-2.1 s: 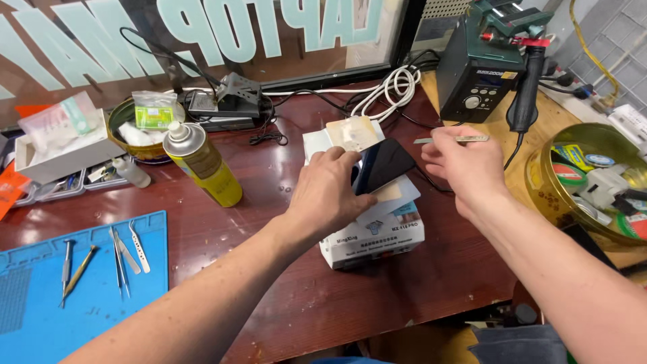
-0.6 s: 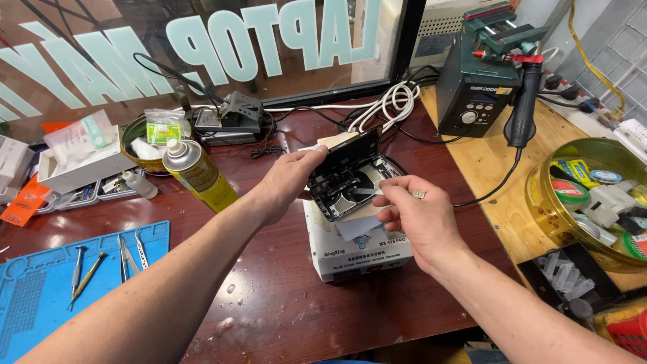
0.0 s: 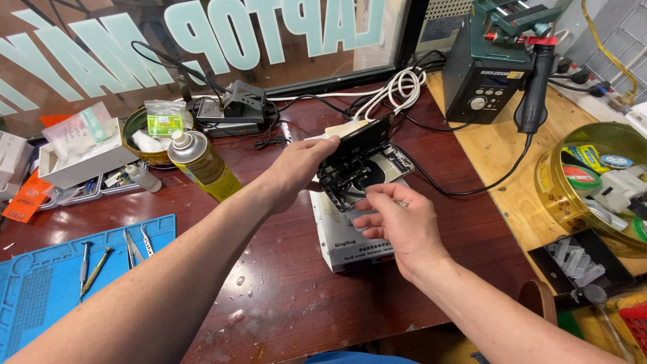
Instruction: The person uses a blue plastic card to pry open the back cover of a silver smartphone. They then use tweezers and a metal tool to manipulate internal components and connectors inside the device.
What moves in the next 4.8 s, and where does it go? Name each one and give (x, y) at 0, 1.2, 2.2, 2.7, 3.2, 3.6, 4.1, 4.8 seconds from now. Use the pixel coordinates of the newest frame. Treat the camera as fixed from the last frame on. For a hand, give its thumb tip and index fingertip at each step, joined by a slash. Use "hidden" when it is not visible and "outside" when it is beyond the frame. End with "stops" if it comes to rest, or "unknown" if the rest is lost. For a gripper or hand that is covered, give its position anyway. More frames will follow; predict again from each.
thin flat metal pry tool: (379, 199) (360, 204) (356, 203) (357, 202) (355, 201) (355, 200) (352, 204) (351, 205)
left hand: (334, 138)/(342, 149) (331, 133)/(345, 146) (331, 135)/(345, 148) (330, 135)/(345, 147) (330, 136)/(345, 148) (330, 137)/(343, 151) (332, 138)/(343, 152) (341, 153)/(347, 159)
right hand: (373, 193)/(365, 191) (362, 206)/(354, 196) (359, 208)/(355, 196) (369, 211)/(360, 197) (363, 207)/(354, 195) stops

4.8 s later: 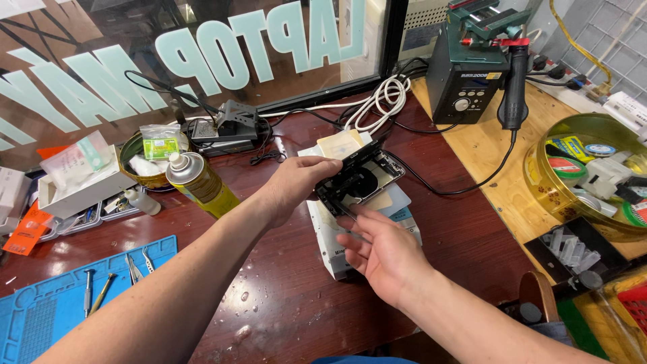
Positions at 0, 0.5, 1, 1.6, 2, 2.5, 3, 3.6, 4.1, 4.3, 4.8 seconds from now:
smartphone with hinged black screen: (359, 179) (361, 176) (360, 178) (356, 184) (353, 193) (355, 180) stops
thin flat metal pry tool: (350, 213) (352, 209) (352, 208) (385, 185) (318, 107) (387, 189) (367, 209) (365, 214) (356, 220) stops
left hand: (337, 164)/(343, 170) (339, 167)/(341, 172) (340, 168)/(344, 174) (335, 168)/(339, 174) (346, 174)/(346, 173) (334, 157)/(346, 170) stops
right hand: (362, 217)/(351, 206) (365, 211)/(353, 203) (361, 211)/(350, 204) (403, 187)/(391, 183) (333, 82)/(323, 98) (389, 186)/(382, 182) (362, 212)/(357, 204) (362, 211)/(356, 205) (358, 215)/(357, 209) (367, 220)/(364, 215) (368, 217)/(364, 216)

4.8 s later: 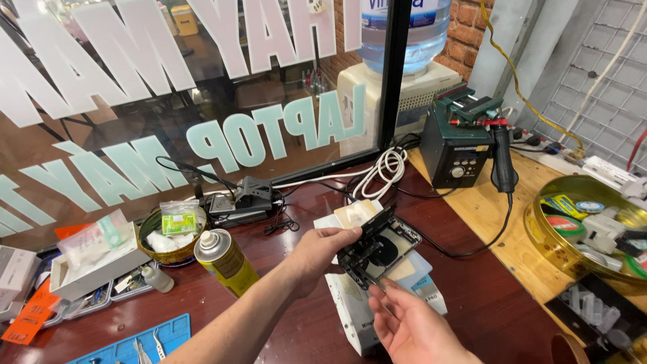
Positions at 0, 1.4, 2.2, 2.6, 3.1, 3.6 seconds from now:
thin flat metal pry tool: (378, 285) (390, 271) (376, 264) (377, 265) (377, 264) (405, 264)
left hand: (357, 230)/(363, 242) (349, 225)/(357, 238) (353, 245)/(357, 241) (352, 245)/(358, 243) (351, 244)/(357, 241) (342, 221)/(352, 233)
right hand: (389, 285)/(384, 284) (411, 282)/(403, 273) (394, 275)/(385, 265) (394, 274)/(385, 265) (397, 274)/(387, 266) (424, 271)/(414, 264)

